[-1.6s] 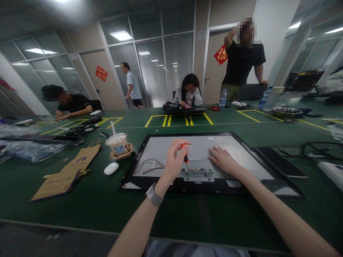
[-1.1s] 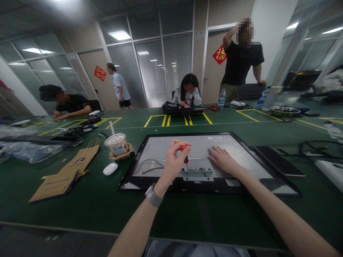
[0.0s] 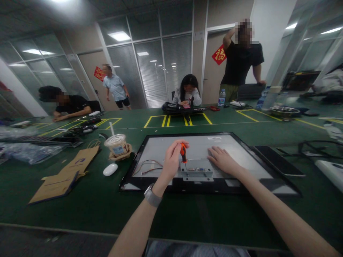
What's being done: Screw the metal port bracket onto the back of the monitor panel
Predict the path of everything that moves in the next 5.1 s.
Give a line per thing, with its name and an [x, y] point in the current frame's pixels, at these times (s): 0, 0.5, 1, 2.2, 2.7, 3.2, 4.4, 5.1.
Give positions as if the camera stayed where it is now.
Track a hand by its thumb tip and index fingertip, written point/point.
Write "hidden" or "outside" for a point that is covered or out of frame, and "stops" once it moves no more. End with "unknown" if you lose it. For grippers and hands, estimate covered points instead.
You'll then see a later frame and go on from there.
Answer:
right hand: [209, 156]/[208, 150] [208, 157]/[207, 150] [208, 157]/[207, 150] [209, 157]/[208, 150] [218, 216]/[198, 200] unknown

